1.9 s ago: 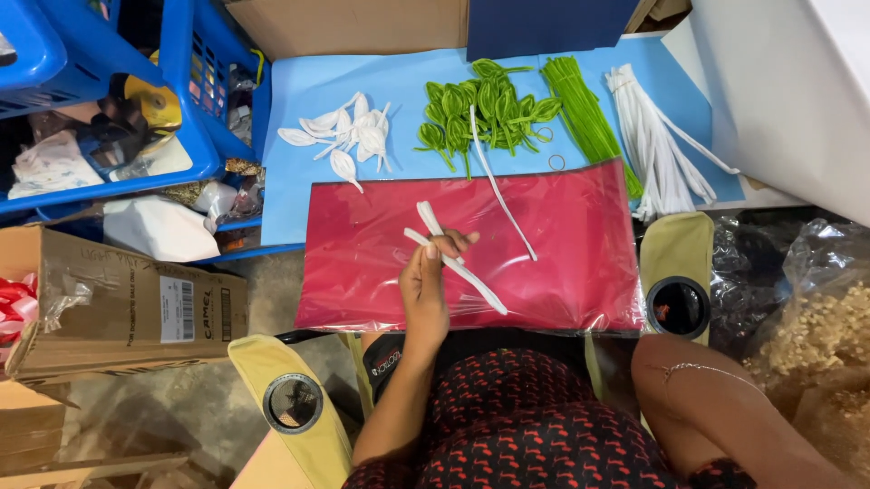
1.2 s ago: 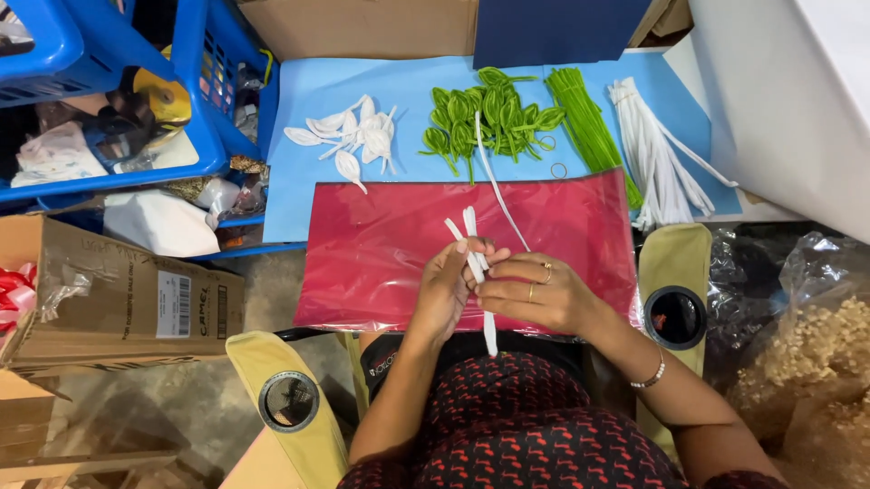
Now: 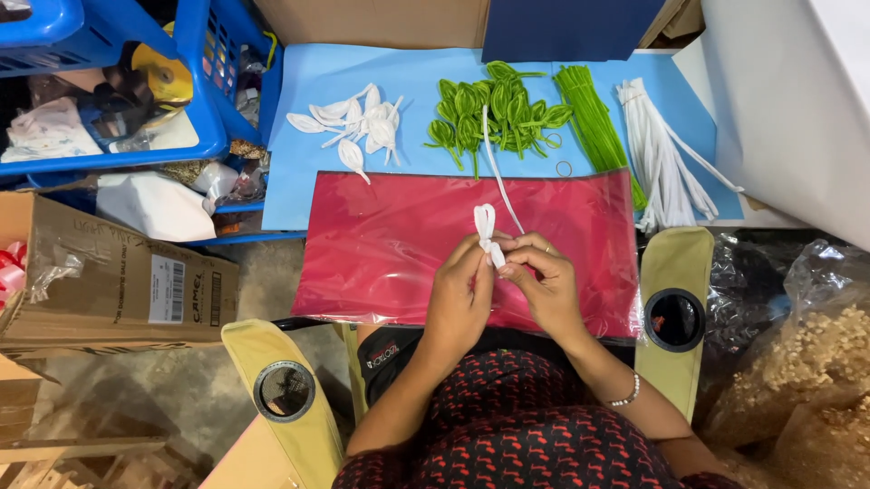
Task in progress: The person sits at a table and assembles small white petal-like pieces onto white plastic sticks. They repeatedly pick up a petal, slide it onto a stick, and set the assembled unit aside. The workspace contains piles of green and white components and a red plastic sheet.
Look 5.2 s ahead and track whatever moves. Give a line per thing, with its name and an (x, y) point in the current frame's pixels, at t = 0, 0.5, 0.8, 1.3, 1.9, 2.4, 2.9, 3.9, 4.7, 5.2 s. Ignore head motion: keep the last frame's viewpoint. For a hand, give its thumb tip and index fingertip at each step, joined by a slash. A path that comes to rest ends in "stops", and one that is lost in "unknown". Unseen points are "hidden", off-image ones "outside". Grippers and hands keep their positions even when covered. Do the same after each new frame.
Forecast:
folded white pipe cleaner: (485, 225) (497, 231) (496, 228) (498, 228) (466, 220) (442, 214) (466, 228) (449, 226) (456, 215) (443, 172)
folded white pipe cleaner: (496, 254) (504, 259) (503, 255) (496, 253) (488, 277) (530, 193) (476, 218) (454, 225) (461, 215) (447, 172)
long white pipe cleaner: (499, 181) (499, 181) (499, 181) (499, 181) (499, 181) (499, 181) (499, 181) (501, 183) (458, 226) (495, 274)
left hand: (488, 253)/(514, 245) (499, 265)/(516, 246) (497, 260)/(516, 243) (497, 255)/(520, 246) (490, 266)/(494, 271) (460, 233)/(473, 208) (485, 240)/(502, 225) (457, 240)/(465, 222) (463, 217)/(469, 212) (450, 180)/(459, 171)
right hand: (497, 265)/(501, 273) (500, 265)/(508, 274) (499, 260)/(505, 267) (495, 261)/(502, 265) (501, 257)/(496, 254) (533, 212)/(533, 210) (492, 231)/(489, 229) (522, 231)/(520, 223) (494, 292)/(490, 291) (528, 345)/(515, 344)

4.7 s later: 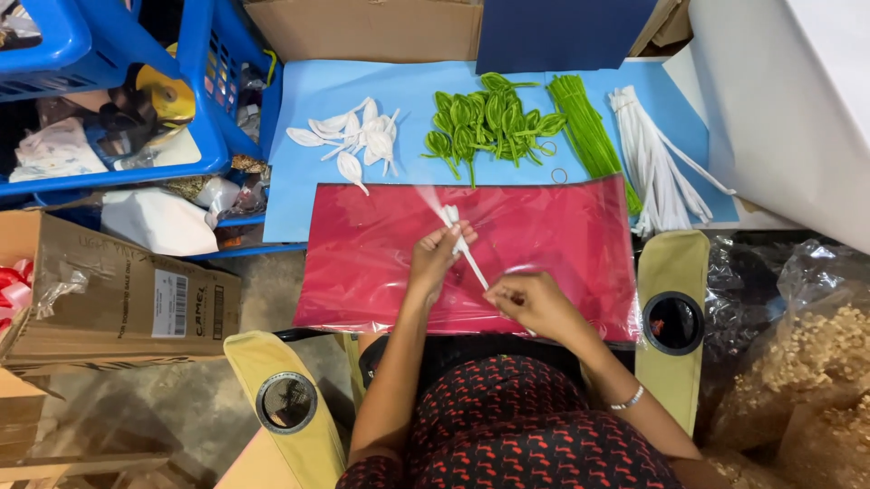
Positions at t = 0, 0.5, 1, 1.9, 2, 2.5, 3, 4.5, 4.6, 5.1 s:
folded white pipe cleaner: (454, 225) (440, 184) (490, 185) (492, 192) (491, 192) (433, 153) (438, 165) (441, 188) stops
folded white pipe cleaner: (458, 225) (444, 184) (495, 185) (499, 192) (498, 192) (439, 151) (445, 164) (449, 187) stops
long white pipe cleaner: (455, 236) (492, 283) (511, 230) (516, 239) (515, 239) (478, 202) (490, 212) (488, 227) stops
left hand: (460, 227)/(467, 222) (446, 191)/(455, 183) (511, 205)/(519, 194) (517, 217)/(523, 204) (512, 210)/(522, 207) (445, 165)/(459, 157) (466, 191)/(484, 189) (469, 213)/(486, 216) (468, 210)/(485, 214) (469, 204)/(486, 208)
right hand: (492, 300)/(488, 299) (526, 353)/(514, 352) (508, 234)/(506, 234) (508, 240)/(509, 245) (509, 240)/(507, 244) (511, 249)/(514, 244) (535, 243)/(548, 236) (520, 247)/(525, 248) (506, 258)/(513, 256) (521, 256)/(525, 259)

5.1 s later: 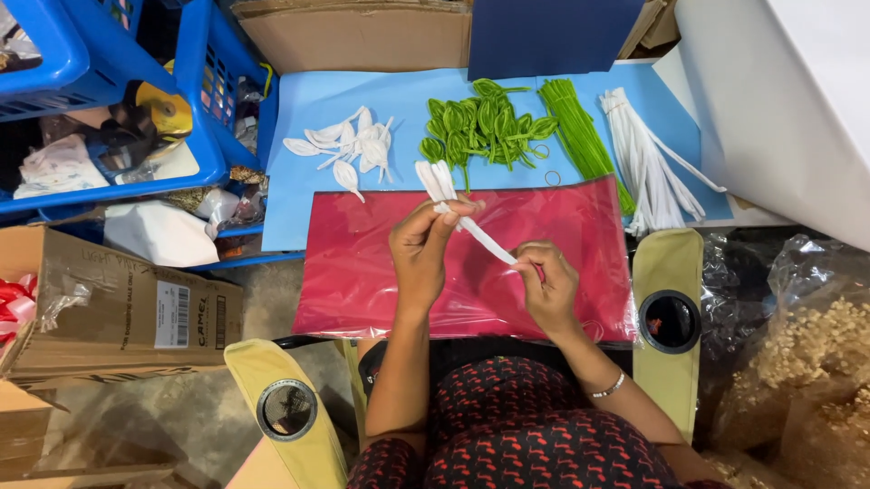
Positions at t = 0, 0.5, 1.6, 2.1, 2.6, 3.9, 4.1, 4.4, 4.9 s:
folded white pipe cleaner: (432, 187) (440, 181) (482, 198) (454, 192) (446, 186) (542, 240) (557, 251) (560, 280) (559, 272)
folded white pipe cleaner: (439, 187) (447, 181) (492, 198) (462, 192) (454, 185) (553, 241) (567, 253) (568, 283) (566, 275)
long white pipe cleaner: (472, 227) (473, 220) (519, 218) (510, 259) (511, 259) (564, 224) (575, 249) (559, 234) (606, 215)
left hand: (456, 207)/(473, 210) (467, 204)/(479, 199) (506, 225)/(510, 218) (483, 215)/(484, 211) (475, 209)/(474, 209) (534, 263)/(558, 263) (545, 274)/(567, 279) (545, 300)/(564, 308) (548, 294)/(571, 299)
right hand: (512, 257)/(516, 260) (489, 265)/(500, 239) (522, 234)/(520, 232) (539, 229)/(535, 225) (555, 229)/(542, 230) (574, 243)/(577, 237) (594, 229)/(562, 223) (573, 237)/(551, 251) (621, 198)/(597, 227)

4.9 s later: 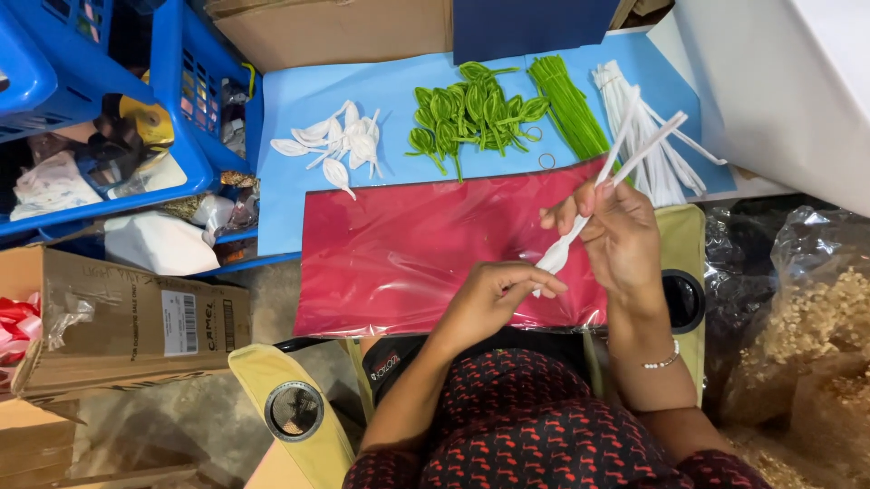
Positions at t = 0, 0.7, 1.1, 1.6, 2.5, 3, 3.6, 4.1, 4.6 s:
folded white pipe cleaner: (551, 259) (526, 243) (519, 243) (521, 247) (516, 243) (535, 247) (525, 257) (529, 252) (517, 238)
folded white pipe cleaner: (557, 262) (533, 243) (525, 243) (526, 247) (522, 243) (541, 248) (529, 259) (532, 254) (533, 241)
long white pipe cleaner: (595, 198) (535, 180) (527, 186) (528, 205) (517, 191) (574, 192) (543, 199) (540, 191) (532, 177)
left hand: (541, 283)/(564, 287) (525, 265)/(546, 261) (516, 261)/(538, 258) (517, 266)/(541, 260) (513, 265)/(536, 254) (532, 277)/(554, 262) (518, 252)/(515, 220) (534, 233)/(530, 230) (523, 211)/(523, 216)
right hand: (609, 180)/(587, 211) (538, 180)/(513, 180) (516, 235)/(513, 221) (519, 228)/(519, 233) (538, 205)/(513, 215) (558, 204)/(543, 215) (527, 215)/(521, 219) (516, 214)/(519, 226) (518, 195)/(517, 203)

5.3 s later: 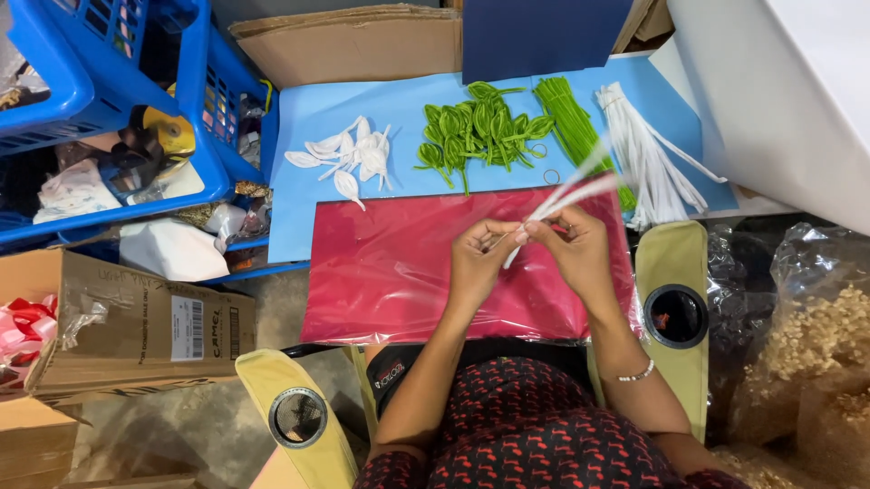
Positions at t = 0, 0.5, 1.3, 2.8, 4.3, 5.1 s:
folded white pipe cleaner: (514, 253) (504, 267) (471, 246) (453, 230) (502, 292) (443, 255)
folded white pipe cleaner: (518, 250) (508, 268) (475, 249) (457, 232) (505, 294) (446, 259)
long white pipe cleaner: (557, 201) (578, 248) (543, 208) (535, 204) (546, 304) (517, 206)
left hand: (526, 237)/(520, 225) (531, 265)/(526, 250) (497, 244)/(495, 232) (477, 234)/(478, 229) (500, 279)/(506, 277) (463, 230)/(468, 232)
right hand: (524, 225)/(529, 224) (542, 256)/(535, 266) (571, 200)/(567, 206) (501, 228)/(489, 229) (516, 293)/(504, 298) (478, 228)/(472, 226)

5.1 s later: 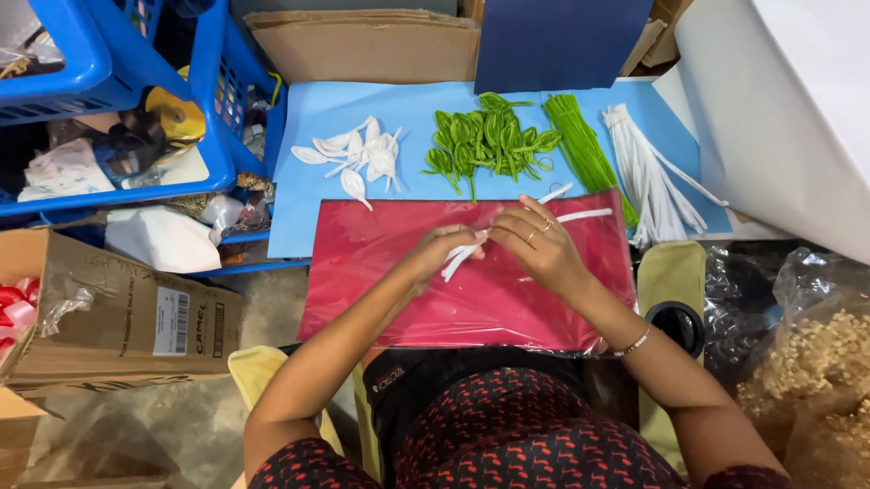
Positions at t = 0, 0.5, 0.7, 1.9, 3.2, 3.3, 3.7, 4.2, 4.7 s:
folded white pipe cleaner: (458, 259) (460, 278) (468, 255) (511, 212) (504, 226) (503, 233) (496, 230) (521, 247) (517, 249)
folded white pipe cleaner: (461, 264) (462, 279) (472, 257) (518, 212) (521, 228) (516, 236) (516, 229) (550, 245) (550, 251)
long white pipe cleaner: (536, 216) (545, 235) (539, 237) (502, 214) (490, 229) (491, 230) (498, 249) (524, 264) (524, 271)
left hand: (478, 236)/(482, 239) (484, 265)/(486, 264) (487, 262)/(488, 257) (519, 248)/(510, 218) (497, 233)/(505, 225) (508, 233)/(521, 242) (512, 254)/(509, 245) (549, 274)/(538, 247) (549, 277)/(535, 252)
right hand: (499, 235)/(492, 232) (505, 264)/(497, 261) (493, 254)/(501, 261) (512, 232)/(510, 238) (509, 253)/(512, 264) (501, 267)/(507, 277) (527, 266)/(525, 256) (565, 236)/(568, 220) (555, 247)/(558, 232)

